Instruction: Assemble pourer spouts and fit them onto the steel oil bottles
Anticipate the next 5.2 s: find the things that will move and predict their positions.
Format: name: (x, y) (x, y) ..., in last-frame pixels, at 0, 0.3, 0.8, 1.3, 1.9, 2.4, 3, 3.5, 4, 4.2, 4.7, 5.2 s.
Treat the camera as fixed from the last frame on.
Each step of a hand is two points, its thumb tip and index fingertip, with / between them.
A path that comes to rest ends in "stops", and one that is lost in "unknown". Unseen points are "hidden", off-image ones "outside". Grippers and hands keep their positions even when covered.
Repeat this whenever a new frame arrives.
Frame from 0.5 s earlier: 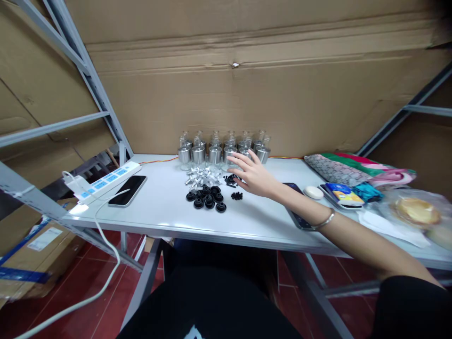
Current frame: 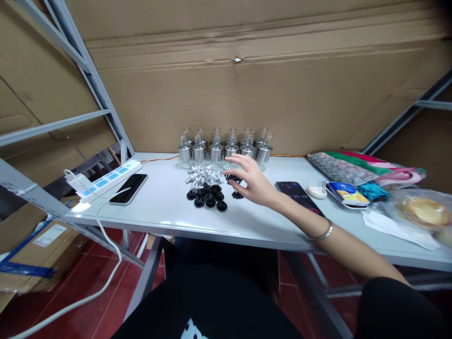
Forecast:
right hand: (230, 180)/(223, 177) (229, 175)/(220, 173) (234, 173)/(227, 175) (213, 180)/(211, 181) (226, 175)/(226, 175) (227, 175)/(229, 178) (226, 174)/(226, 179) (229, 173)/(227, 175) (229, 177)/(230, 178) (238, 186)/(237, 187) stops

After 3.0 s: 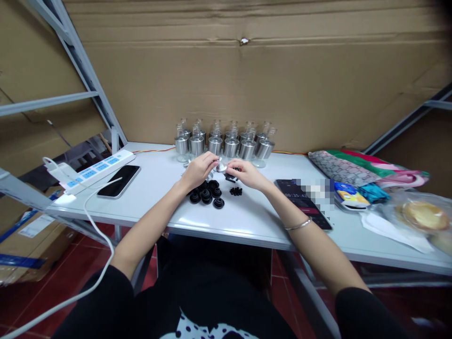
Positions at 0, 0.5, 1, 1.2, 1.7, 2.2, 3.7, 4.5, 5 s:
left hand: (218, 162)/(219, 164) (223, 170)/(220, 163) (228, 180)/(218, 174) (226, 175)/(212, 173) (225, 175)/(209, 175) (225, 175)/(210, 175) (219, 175)/(214, 175) (217, 173)/(217, 172) (218, 165)/(214, 167)
right hand: (225, 169)/(224, 175) (228, 169)/(226, 171) (227, 172)/(229, 173) (236, 183)/(235, 183) (237, 183)/(234, 185) (236, 181)/(235, 182) (230, 159)/(229, 161) (228, 161)/(224, 162) (231, 154)/(226, 160)

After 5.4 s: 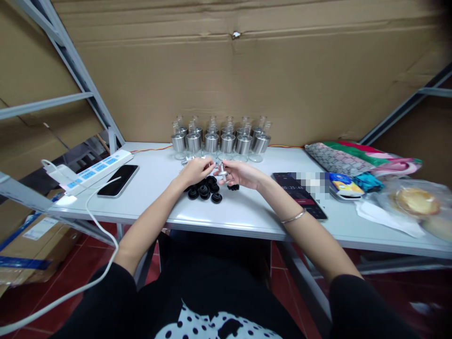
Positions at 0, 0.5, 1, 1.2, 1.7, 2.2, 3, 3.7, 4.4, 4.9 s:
silver pourer spout: (222, 172) (219, 175) (219, 175) (219, 174) (218, 171) (223, 164) (235, 150) (229, 149) stops
round black cap: hidden hidden hidden hidden (202, 173) (211, 168) (220, 160) stops
left hand: (214, 166)/(212, 170) (214, 163)/(210, 170) (216, 165)/(212, 171) (219, 167)/(212, 172) (197, 154)/(202, 156) (206, 159)/(207, 155) (218, 164)/(220, 158) (218, 163)/(217, 160) (213, 164)/(216, 158) (214, 164)/(222, 154)
right hand: (221, 163)/(217, 168) (218, 166)/(213, 168) (219, 166)/(212, 169) (218, 165)/(212, 169) (219, 159)/(216, 165) (224, 153)/(220, 159) (242, 139)/(234, 146) (236, 145)/(231, 145) (233, 147)/(228, 148) (234, 148)/(229, 148)

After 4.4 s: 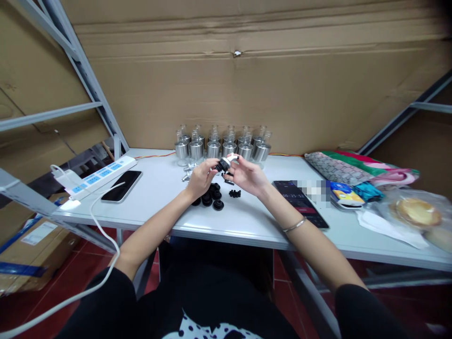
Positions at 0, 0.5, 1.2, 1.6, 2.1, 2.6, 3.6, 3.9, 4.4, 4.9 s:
silver pourer spout: (230, 158) (230, 159) (229, 160) (228, 162) (222, 161) hidden hidden hidden (220, 168) (219, 162)
left hand: (216, 171)/(219, 165) (217, 172)/(224, 162) (216, 173)/(224, 154) (217, 173)/(224, 158) (218, 169)/(223, 158) (219, 170)/(219, 165) (217, 178)/(217, 173) (218, 174)/(221, 165) (219, 176)/(225, 163) (219, 176)/(224, 167)
right hand: (235, 156)/(230, 157) (236, 156)/(231, 156) (236, 160)/(231, 158) (234, 161)/(227, 160) (225, 165)/(225, 161) (222, 170)/(224, 165) (219, 178)/(223, 171) (221, 173)/(226, 167) (219, 170)/(224, 174) (223, 170)/(222, 177)

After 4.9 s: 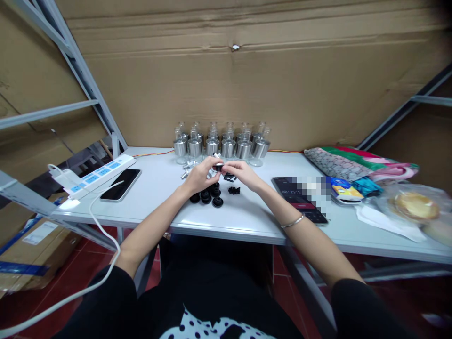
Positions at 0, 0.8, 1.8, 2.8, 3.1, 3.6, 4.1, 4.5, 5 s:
silver pourer spout: (218, 159) (219, 158) (224, 163) (224, 163) (224, 164) (224, 164) (221, 168) (215, 171) (216, 169)
round black cap: (219, 168) (218, 168) (220, 170) (221, 171) (221, 172) (220, 171) (214, 176) (212, 175) (210, 173)
small black spout lid: hidden hidden (228, 161) (231, 160) (228, 162) (227, 161) (222, 163) stops
left hand: (218, 173)/(223, 164) (219, 173)/(225, 162) (219, 173)/(227, 167) (221, 175)/(225, 167) (220, 175)/(226, 169) (220, 176)/(225, 167) (218, 180)/(222, 173) (212, 177)/(214, 176) (213, 178)/(222, 158)
right hand: (222, 167)/(221, 174) (232, 182)/(232, 183) (226, 161)/(233, 163) (230, 160)/(234, 163) (228, 164)/(232, 166) (229, 163)/(231, 164) (222, 167)/(223, 165) stops

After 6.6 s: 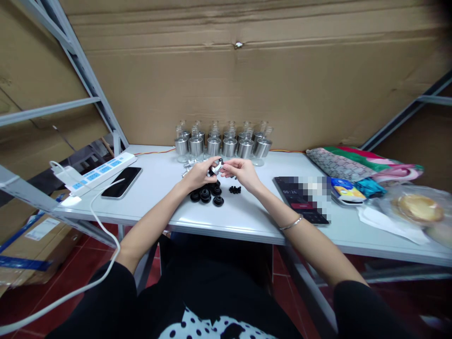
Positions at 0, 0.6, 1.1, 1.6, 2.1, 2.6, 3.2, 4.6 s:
right hand: (221, 166)/(223, 167) (220, 169)/(220, 168) (219, 168)/(224, 166) (223, 166)/(224, 165) (228, 163)/(222, 157) (226, 166)/(218, 161) (223, 165)/(219, 162) (222, 166)/(221, 165)

